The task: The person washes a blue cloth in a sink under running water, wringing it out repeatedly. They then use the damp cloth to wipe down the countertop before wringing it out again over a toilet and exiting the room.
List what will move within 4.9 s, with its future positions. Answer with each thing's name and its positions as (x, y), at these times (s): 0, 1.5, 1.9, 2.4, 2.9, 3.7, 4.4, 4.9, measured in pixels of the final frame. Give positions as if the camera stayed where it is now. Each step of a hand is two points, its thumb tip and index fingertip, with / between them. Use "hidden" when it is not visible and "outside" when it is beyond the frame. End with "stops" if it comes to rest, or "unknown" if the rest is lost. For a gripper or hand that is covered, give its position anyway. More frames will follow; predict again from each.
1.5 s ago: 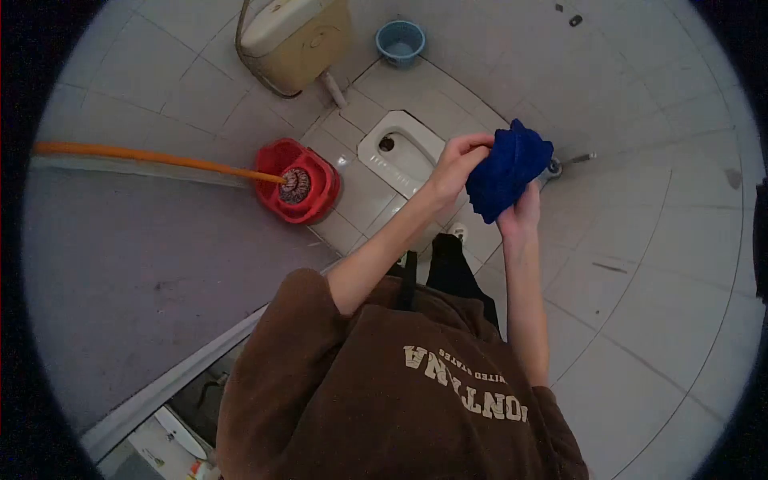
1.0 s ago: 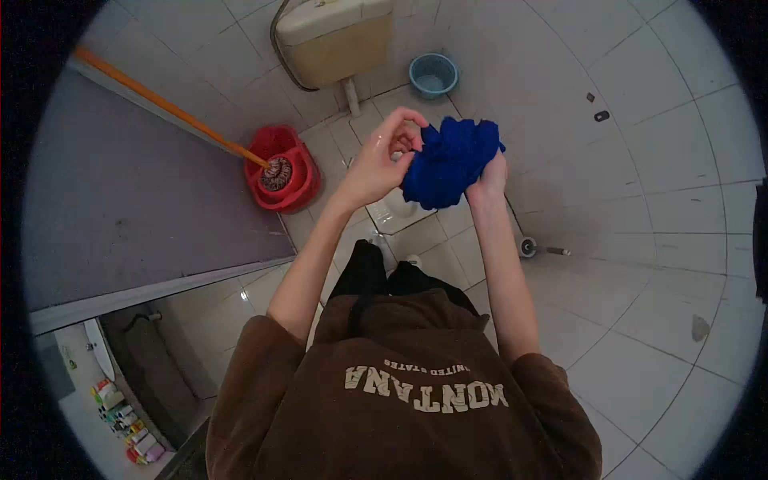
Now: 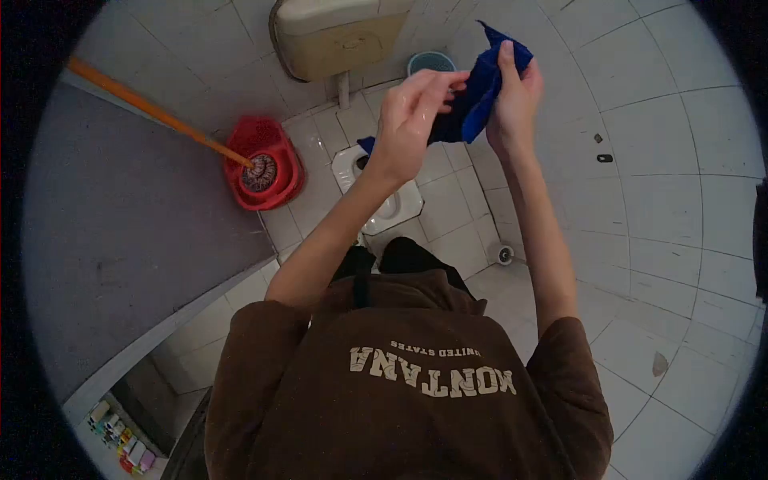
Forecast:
blue cloth: (473, 98) (496, 142) (474, 103) (537, 107) (524, 126) (533, 99) (476, 99) (472, 118)
left hand: (466, 107)/(457, 70) (519, 85)/(512, 81) (493, 119)/(476, 90) (413, 136)/(408, 125) (520, 119)/(535, 103) (557, 92)/(567, 72) (334, 146)/(313, 98) (468, 133)/(453, 52)
right hand: (510, 43)/(497, 50) (495, 88)/(502, 69) (502, 25)/(482, 30) (668, 119)/(662, 113) (511, 168)/(510, 162) (488, 122)/(518, 73) (497, 94)/(492, 61) (524, 105)/(474, 84)

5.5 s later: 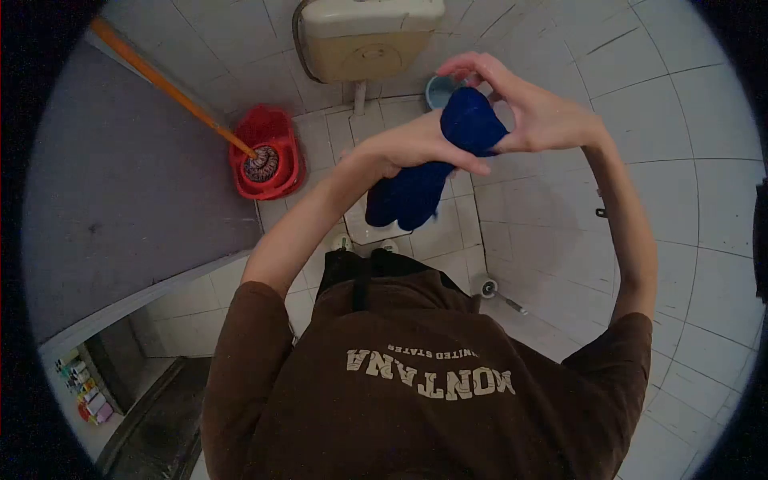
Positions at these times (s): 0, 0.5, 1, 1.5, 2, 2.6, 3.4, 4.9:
blue cloth: (442, 162) (430, 186) (401, 177) (383, 143) (407, 101) (437, 102) (417, 147) (444, 105)
left hand: (484, 173)/(485, 143) (479, 177)/(479, 189) (448, 152)/(439, 142) (413, 162)/(430, 140) (428, 145)/(452, 148) (451, 105)/(444, 86) (453, 150)/(437, 150) (465, 109)/(465, 80)
right hand: (491, 150)/(448, 71) (483, 153)/(460, 149) (439, 139)/(437, 133) (415, 170)/(417, 162) (412, 154)/(419, 154) (437, 104)/(436, 107) (465, 120)/(448, 103) (435, 116)/(430, 115)

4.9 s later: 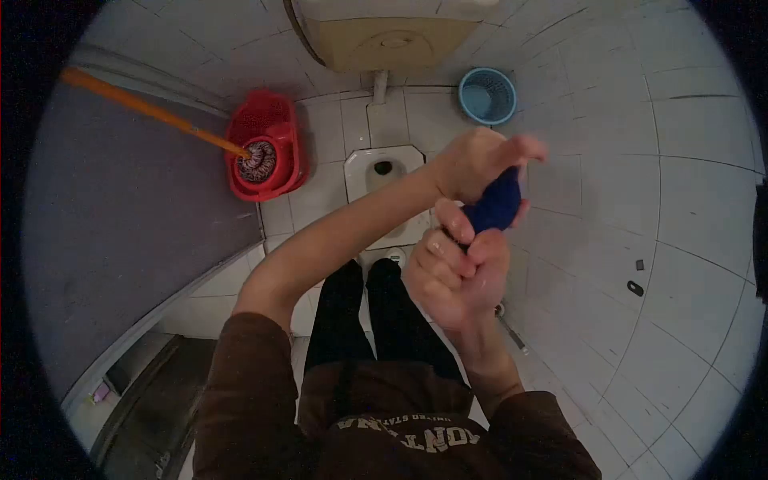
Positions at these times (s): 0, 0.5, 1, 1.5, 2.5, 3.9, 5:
blue cloth: (494, 204) (487, 154) (483, 180) (478, 224) (484, 316) (496, 165) (465, 187)
left hand: (524, 199)/(540, 157) (494, 146)/(491, 131) (488, 231)/(467, 226) (466, 254)/(461, 236) (512, 273)/(549, 309) (482, 195)/(467, 199) (435, 223)/(424, 206)
right hand: (475, 245)/(465, 234) (492, 156)/(481, 161) (486, 223)/(486, 189) (506, 213)/(502, 204) (456, 350)/(458, 335) (511, 238)/(505, 181) (426, 206)/(429, 205)

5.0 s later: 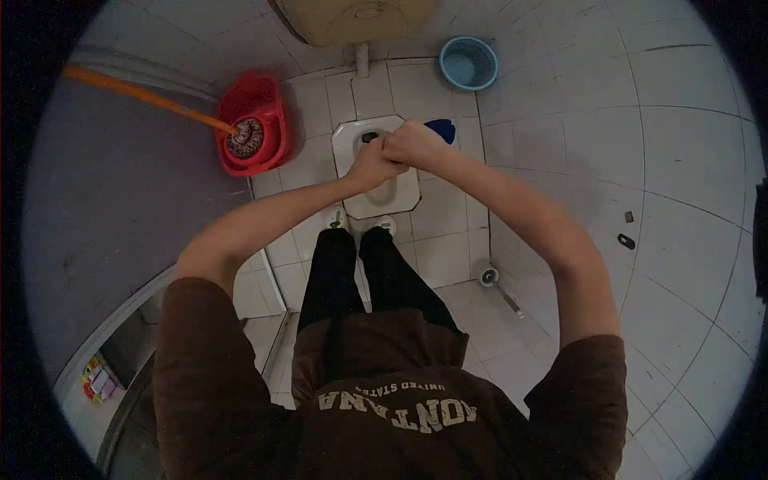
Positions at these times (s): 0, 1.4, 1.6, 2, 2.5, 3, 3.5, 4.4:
blue cloth: (434, 132) (484, 285) (479, 248) (490, 279) (445, 225) (232, 328) (194, 434) (114, 392)
left hand: (408, 168)/(397, 154) (341, 148)/(344, 137) (390, 107)/(391, 73) (380, 153)/(362, 140) (287, 339)/(279, 336) (269, 379)/(264, 375) (194, 433)/(199, 424) (123, 394)/(125, 395)
right hand: (398, 152)/(401, 150) (480, 275)/(482, 273) (474, 246)/(485, 241) (490, 268)/(501, 256) (425, 213)/(443, 205) (222, 332)/(234, 311) (169, 432)/(173, 427) (111, 394)/(105, 388)

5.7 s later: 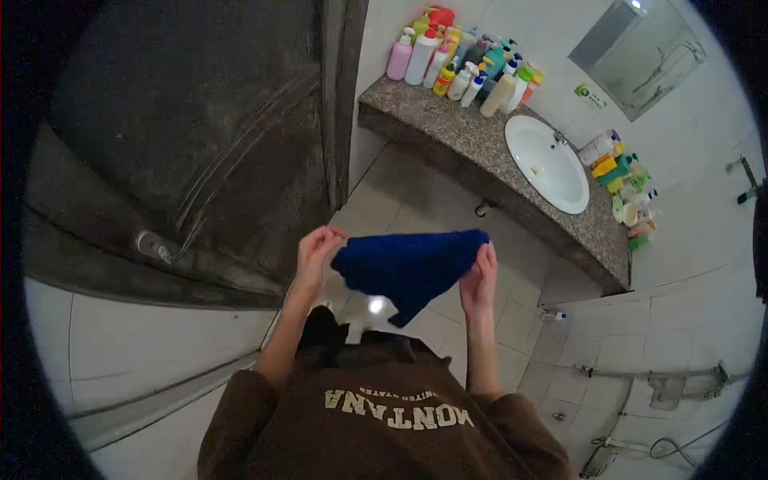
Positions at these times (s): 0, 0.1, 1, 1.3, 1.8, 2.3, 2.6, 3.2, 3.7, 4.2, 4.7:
blue cloth: (408, 266) (423, 265) (485, 265) (511, 254) (482, 199) (524, 187) (492, 241) (361, 318) (293, 367) (224, 428) (212, 424)
left hand: (339, 237)/(339, 236) (351, 242)/(356, 241) (405, 251)/(411, 243) (429, 250)/(435, 260) (424, 147)/(426, 148) (384, 93)/(388, 90) (391, 183)/(393, 170) (454, 328)/(447, 303) (327, 353)/(309, 340) (224, 390)/(221, 382) (227, 395)/(221, 385)
right hand: (475, 249)/(476, 238) (457, 260)/(479, 231) (547, 251)/(556, 212) (588, 221)/(584, 196) (595, 160)/(587, 154) (627, 201)/(630, 188) (596, 214)/(600, 202) (414, 178)/(413, 175) (311, 207)/(318, 199) (182, 263)/(187, 255) (195, 246)/(196, 229)

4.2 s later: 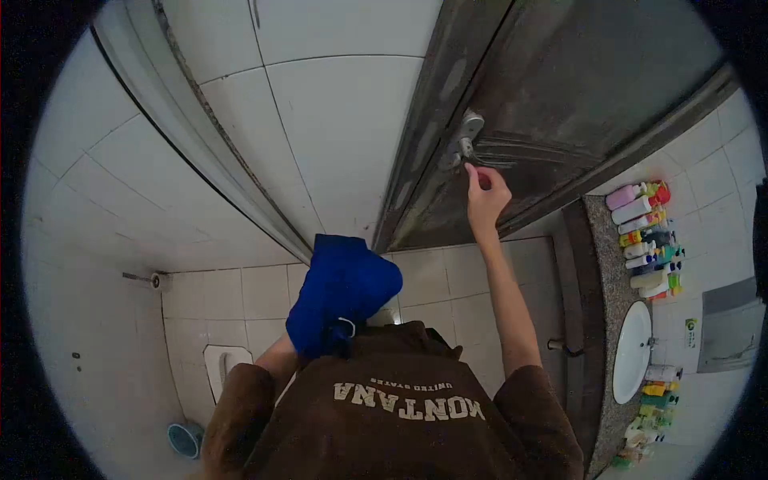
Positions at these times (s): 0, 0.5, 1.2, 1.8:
blue cloth: (338, 292) (327, 277) (312, 286) (322, 270)
dark wooden door: (564, 114) (564, 114) (553, 117) (596, 192)
left hand: (393, 270)/(397, 263) (385, 276)/(388, 263) (368, 293)/(368, 277) (392, 280)/(390, 263)
right hand: (472, 167)/(480, 168) (490, 171)/(507, 166) (481, 166)/(483, 179) (534, 239)/(539, 235)

